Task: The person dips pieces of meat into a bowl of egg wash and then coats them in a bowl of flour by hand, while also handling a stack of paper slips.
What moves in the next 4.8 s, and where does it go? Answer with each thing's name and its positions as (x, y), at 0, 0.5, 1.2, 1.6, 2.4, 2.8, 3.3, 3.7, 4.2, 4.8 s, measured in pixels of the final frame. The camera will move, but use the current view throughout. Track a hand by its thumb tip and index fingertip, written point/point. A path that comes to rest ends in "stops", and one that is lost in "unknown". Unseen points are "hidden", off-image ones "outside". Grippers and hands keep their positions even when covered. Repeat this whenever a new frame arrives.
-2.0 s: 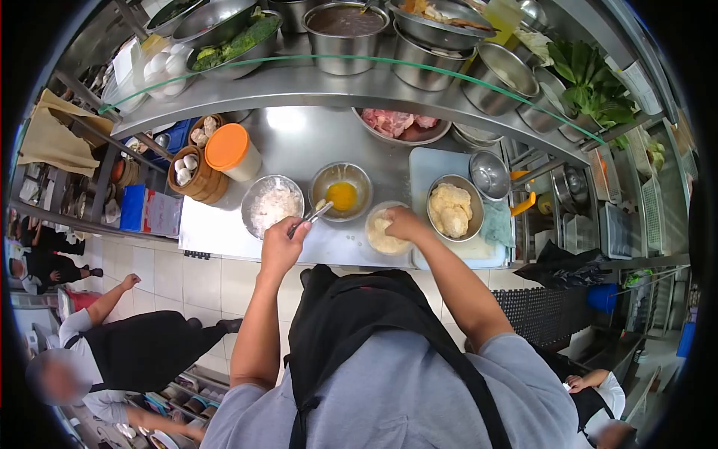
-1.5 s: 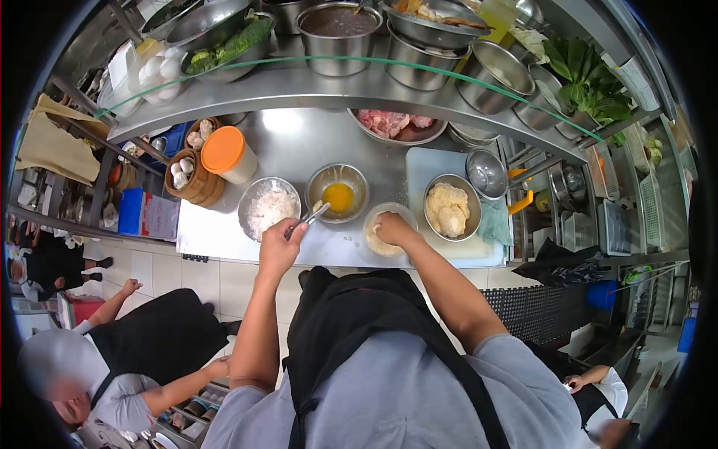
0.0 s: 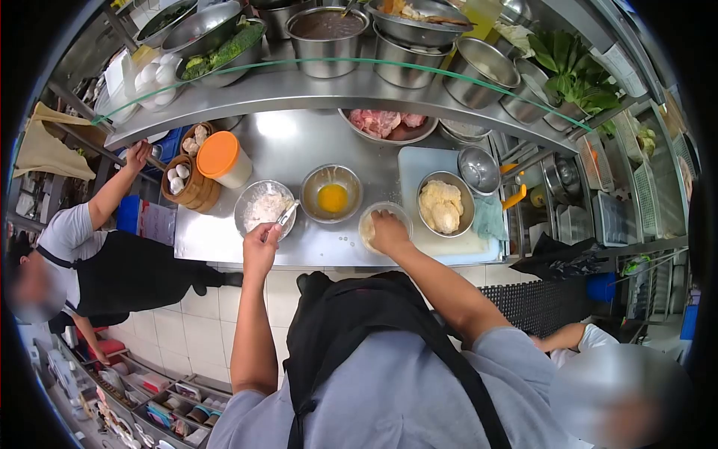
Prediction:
small metal tongs: (286, 214) (286, 214) (291, 209) (294, 208) (291, 211) (291, 211) (289, 214) (276, 210) (255, 209) (259, 228)
coated piece of meat: hidden (384, 226) (373, 226) hidden hidden hidden (374, 228) (436, 204) (445, 214) (445, 214)
left hand: (279, 225)/(279, 227) (282, 225)/(280, 227) (286, 221)/(285, 224) (288, 220)/(287, 224) (285, 223)/(284, 225) (285, 224)/(284, 226) (282, 228)/(282, 230) (273, 221)/(275, 225) (252, 219)/(252, 222) (260, 235)/(254, 234)
right hand: (379, 235)/(378, 218) (386, 229)/(386, 223) (383, 232)/(385, 221) (379, 231)/(379, 226) (391, 224)/(392, 218) (378, 240)/(378, 232) (384, 233)/(386, 224) (437, 211)/(441, 206) (464, 204)/(464, 202) (383, 239)/(380, 229)

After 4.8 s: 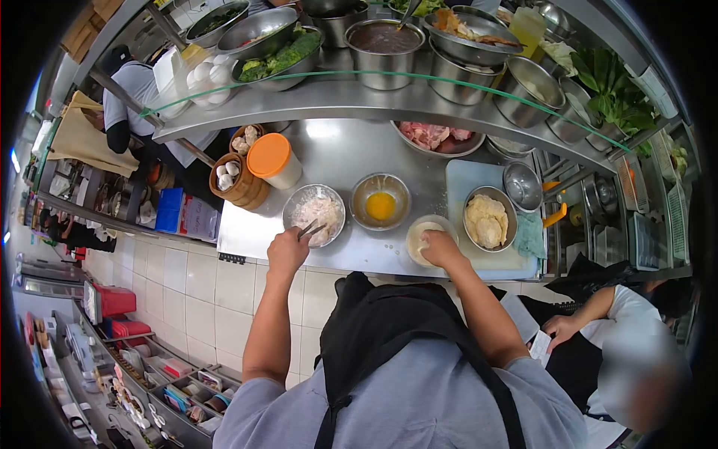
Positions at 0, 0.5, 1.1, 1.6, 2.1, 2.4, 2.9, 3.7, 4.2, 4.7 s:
small metal tongs: (309, 230) (318, 224) (351, 201) (369, 195) (374, 211) (376, 208) (367, 187) (363, 185) (362, 177) (363, 184)
coated piece of meat: hidden (326, 212) (375, 196) (382, 193) (389, 202) (387, 206) (379, 197) (380, 190) (382, 170) (382, 176)
left hand: (309, 237)/(303, 236) (314, 228)/(312, 228) (343, 203)/(340, 209) (365, 197)/(359, 196) (371, 215)/(368, 207) (375, 210)/(370, 206) (369, 191)/(361, 189) (360, 186)/(355, 185) (361, 184)/(356, 179) (359, 190)/(355, 187)

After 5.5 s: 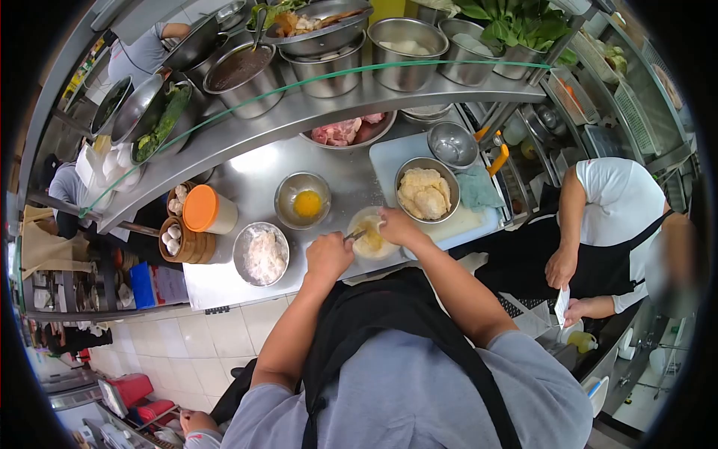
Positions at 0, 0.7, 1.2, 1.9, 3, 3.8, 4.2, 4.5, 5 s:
small metal tongs: (353, 236) (300, 244) (258, 244) (254, 246) (260, 249) (266, 250) (261, 249) (261, 249) (255, 251)
left hand: (350, 241)/(343, 244) (295, 255)/(293, 254) (256, 251)/(258, 255) (253, 254)/(256, 257) (259, 259)/(261, 261) (264, 260)/(266, 262) (259, 261)/(262, 263) (259, 260)/(262, 262) (252, 263)/(255, 264)
right hand: (383, 223)/(380, 212) (373, 237)/(376, 222) (365, 241)/(364, 239) (372, 225)/(370, 219) (373, 225)/(373, 216) (368, 235)/(371, 219) (370, 232)/(369, 229) (363, 242)/(361, 231) (375, 220)/(375, 212)

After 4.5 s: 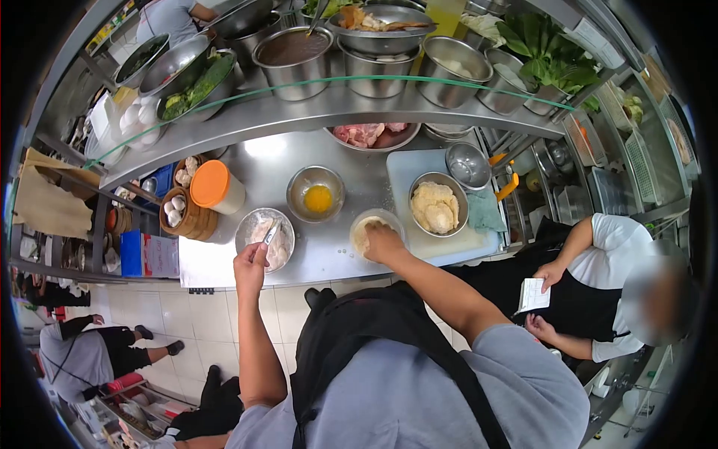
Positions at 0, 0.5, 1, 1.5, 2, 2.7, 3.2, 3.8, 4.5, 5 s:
right hand: (370, 245)/(369, 234) (386, 225)/(386, 217) (374, 238)/(378, 227) stops

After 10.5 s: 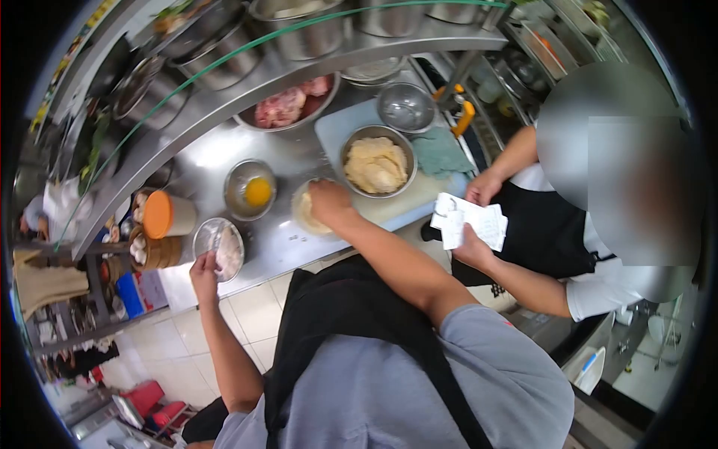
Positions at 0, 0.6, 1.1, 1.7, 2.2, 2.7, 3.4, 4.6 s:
small metal tongs: (214, 242) (201, 251) (196, 254) (194, 254) (190, 259) (178, 270) (219, 255) (274, 265)
coated piece of meat: hidden hidden hidden (314, 180) (355, 172) (364, 177) stops
stack of paper slips on a ring: (469, 222) (469, 222) (469, 222) (469, 222) (469, 222) (469, 222) (469, 222) (452, 207)
left hand: (212, 253)/(218, 255) (210, 258)/(215, 261) (208, 261)/(213, 262) (207, 263)/(213, 265) (205, 266)/(210, 267) (201, 271)/(198, 269) (211, 261)/(205, 258) (427, 191)/(430, 184)
right hand: (317, 205)/(316, 190) (315, 213)/(317, 206) (317, 213)/(317, 197) (324, 192)/(327, 187) (363, 181)/(363, 177) (322, 202)/(323, 198) (317, 202)/(317, 198) (331, 210)/(320, 201)

